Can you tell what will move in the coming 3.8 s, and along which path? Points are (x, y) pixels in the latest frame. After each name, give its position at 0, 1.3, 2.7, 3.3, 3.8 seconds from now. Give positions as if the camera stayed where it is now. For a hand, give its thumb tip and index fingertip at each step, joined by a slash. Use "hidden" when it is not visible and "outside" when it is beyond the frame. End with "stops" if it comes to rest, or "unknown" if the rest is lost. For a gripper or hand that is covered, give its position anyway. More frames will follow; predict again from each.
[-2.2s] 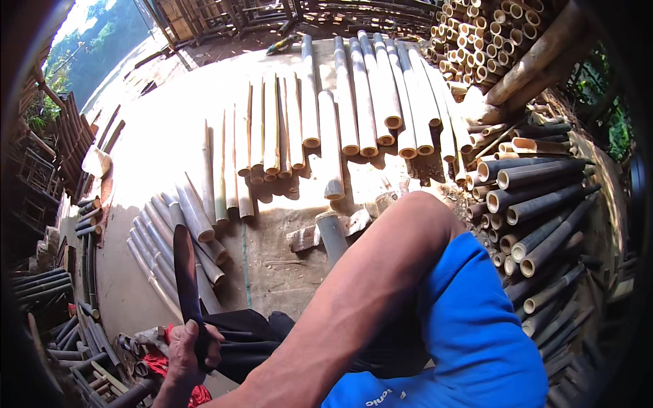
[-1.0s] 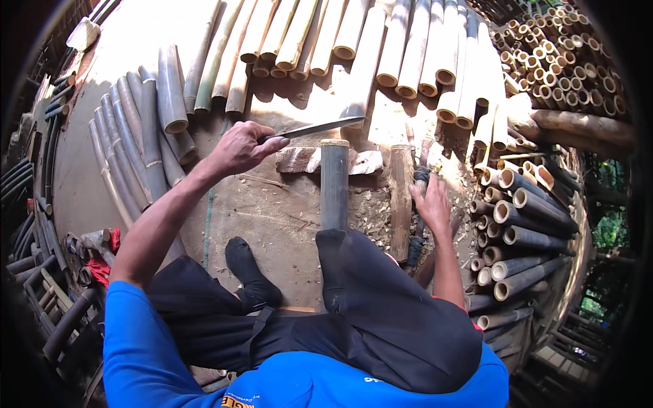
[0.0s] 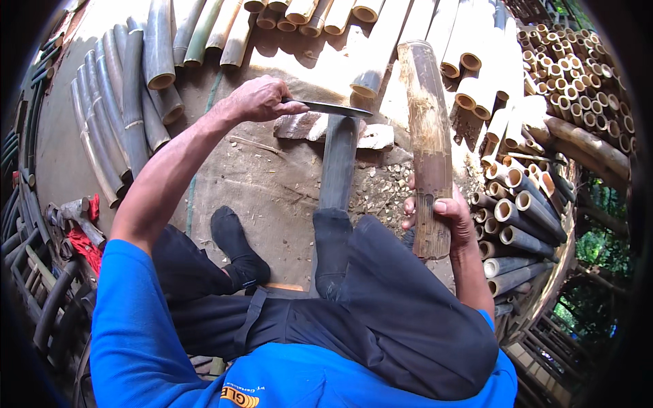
frayed bamboo mallet: (430, 148) (504, 90) hidden (385, 114) (499, 139)
left hand: (307, 111)/(277, 110) (300, 112)/(277, 110) (299, 115)/(273, 111) (301, 122)/(274, 123) (294, 106)/(282, 99)
right hand: (435, 203)/(417, 176) (463, 143)/(500, 89) (458, 109)/(472, 77) (392, 147)/(409, 115) (488, 129)/(455, 117)

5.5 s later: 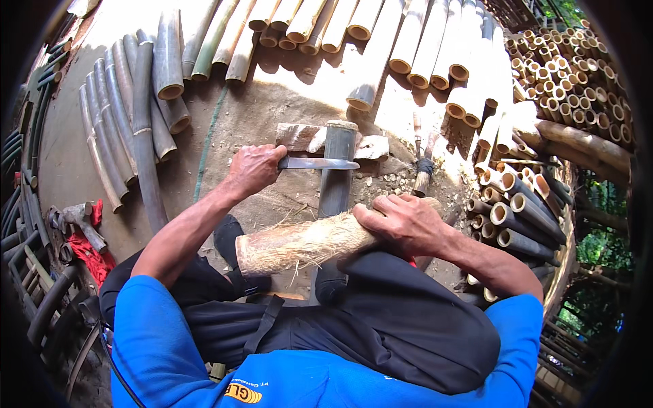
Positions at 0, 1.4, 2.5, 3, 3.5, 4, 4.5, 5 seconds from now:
machete with black wrapped handle: (304, 163) (300, 157) (301, 154) (307, 149) (310, 105) (315, 120) stops
frayed bamboo mallet: (332, 237) (364, 167) (369, 163) (376, 158) (450, 115) (425, 118) (377, 140) (390, 117)
left hand: (278, 161)/(276, 157) (274, 154)/(273, 154) (273, 148)/(270, 149) (283, 144)/(278, 142) (297, 115)/(282, 119) (306, 123)/(283, 120) stops
right hand: (377, 233)/(359, 212) (387, 171)/(388, 160) (393, 166)/(396, 156) (403, 157)/(407, 146) (427, 166)/(439, 131) (410, 175)/(423, 132) (395, 174)/(408, 147) (405, 147)/(417, 123)

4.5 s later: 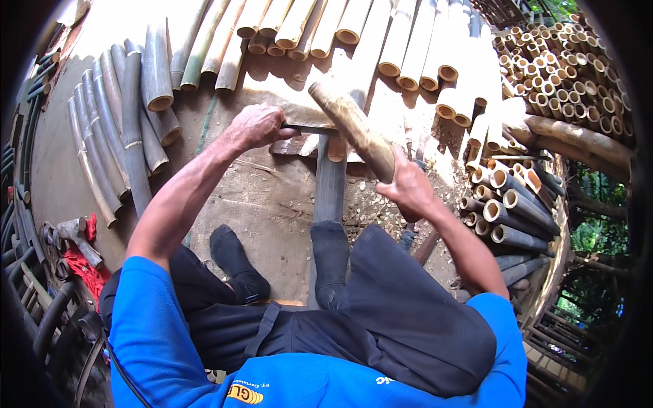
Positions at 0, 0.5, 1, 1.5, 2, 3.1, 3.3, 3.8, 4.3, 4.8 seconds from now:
machete with black wrapped handle: (304, 129) (302, 130) (300, 131) (300, 137) (301, 150) (293, 163) (293, 163) (292, 158) (285, 153) (302, 144)
frayed bamboo mallet: (365, 145) (378, 122) (398, 71) (411, 84) (417, 122) (341, 236) (343, 190) (352, 167) (352, 158) (436, 102)
left hand: (293, 136)/(272, 131) (293, 135)/(269, 129) (291, 138)/(266, 139) (288, 146)/(268, 141) (278, 158)/(273, 145) (266, 161)/(266, 161) (263, 157)/(262, 156) (266, 152)/(263, 152) (267, 150)/(266, 148) (288, 144)/(279, 137)
right hand: (385, 178)/(397, 150) (394, 151)/(405, 127) (406, 113)/(413, 85) (407, 128)/(409, 102) (408, 169)/(411, 134) (374, 193)/(371, 180) (372, 186)/(371, 171) (379, 173)/(379, 157) (387, 154)/(387, 138) (418, 147)/(425, 114)

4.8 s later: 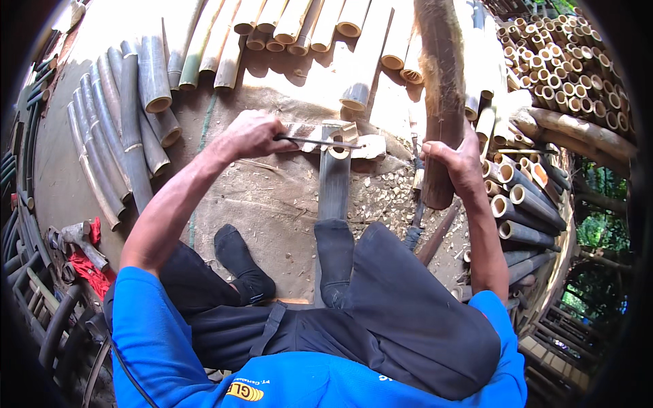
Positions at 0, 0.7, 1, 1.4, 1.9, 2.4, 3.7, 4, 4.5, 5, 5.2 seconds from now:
machete with black wrapped handle: (306, 141) (293, 128) (298, 129) (301, 129) (293, 133) (307, 132) (309, 129) (308, 167) (289, 164) (292, 159) (295, 159)
frayed bamboo mallet: (444, 97) (407, 113) (362, 142) (363, 133) (357, 123) (409, 128) (392, 183) (438, 150) (345, 150) (354, 164) (353, 192)
left hand: (292, 141)/(282, 134) (284, 134)/(261, 137) (285, 135)/(265, 134) (288, 135)/(264, 132) (282, 143)/(260, 139) (296, 136)/(275, 138) (297, 137)/(271, 135) (285, 169)/(278, 155) (266, 168)/(261, 163) (262, 160)/(260, 159) (263, 159)/(261, 158)
right hand: (426, 145)/(432, 110) (392, 168)/(407, 124) (378, 176)/(388, 135) (374, 160)/(384, 125) (371, 156)/(375, 121) (400, 166)/(418, 124) (395, 208)/(397, 189) (418, 190)/(422, 169) (385, 188)/(387, 154) (374, 163)/(370, 146) (377, 170)/(371, 154)

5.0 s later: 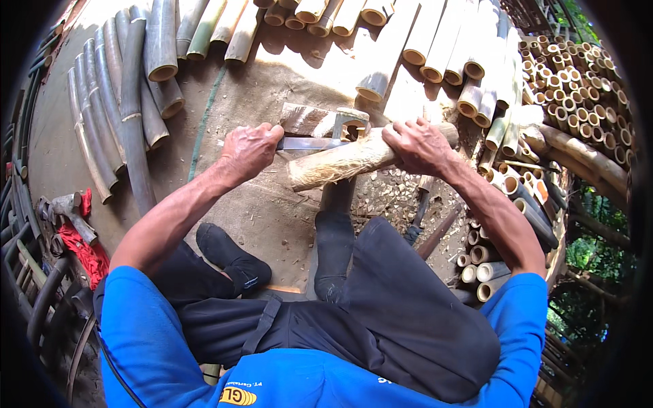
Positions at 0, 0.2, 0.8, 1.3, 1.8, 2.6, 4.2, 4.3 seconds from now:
machete with black wrapped handle: (300, 144) (303, 144) (293, 121) (310, 145) (305, 142) (322, 124) (306, 119) (305, 118)
frayed bamboo mallet: (365, 156) (361, 185) (345, 216) (367, 171) (372, 154) (443, 136) (406, 125) (394, 129)
left hand: (268, 141)/(267, 140) (270, 140)/(268, 139) (279, 130)/(273, 132) (279, 142)/(275, 142) (279, 137)/(276, 137) (315, 132)/(292, 128) (295, 124)/(272, 122) (294, 123)/(271, 122)
right hand: (386, 158)/(384, 140) (388, 166)/(385, 149) (375, 200)/(372, 187) (398, 172)/(394, 154) (400, 164)/(398, 142) (430, 178)/(443, 147) (404, 174)/(421, 140) (396, 177)/(412, 144)

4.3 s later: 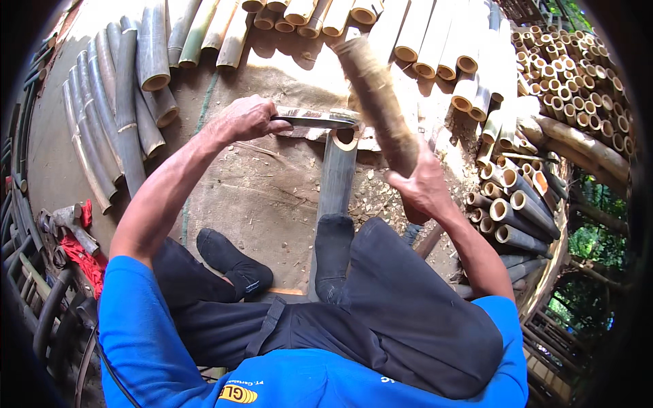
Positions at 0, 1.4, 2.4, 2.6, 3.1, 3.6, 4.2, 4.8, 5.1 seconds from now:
machete with black wrapped handle: (301, 120) (285, 117) (266, 63) (240, 109) (228, 125) stops
frayed bamboo mallet: (390, 128) (352, 169) (451, 117) (468, 189) hidden hidden (452, 192) stops
carving knife with wrapped bamboo handle: (427, 161) (427, 161) (427, 161) (427, 161) (424, 156) (400, 171) (392, 187) (363, 158) (365, 142)
left hand: (290, 126)/(268, 125) (272, 136)/(266, 139) (262, 92)/(256, 87) (233, 132)/(217, 114) (262, 130)/(254, 117) (409, 200)/(388, 159) (389, 211)/(368, 175) (373, 210)/(408, 184) (385, 187)/(412, 169)
right hand: (393, 175)/(408, 142) (375, 167)/(377, 149) (442, 156)/(462, 137) (449, 194)/(466, 193) (418, 155)/(435, 152) (441, 129)/(437, 123) (396, 144)/(389, 139) (359, 200)/(367, 174) (376, 172)/(376, 167)

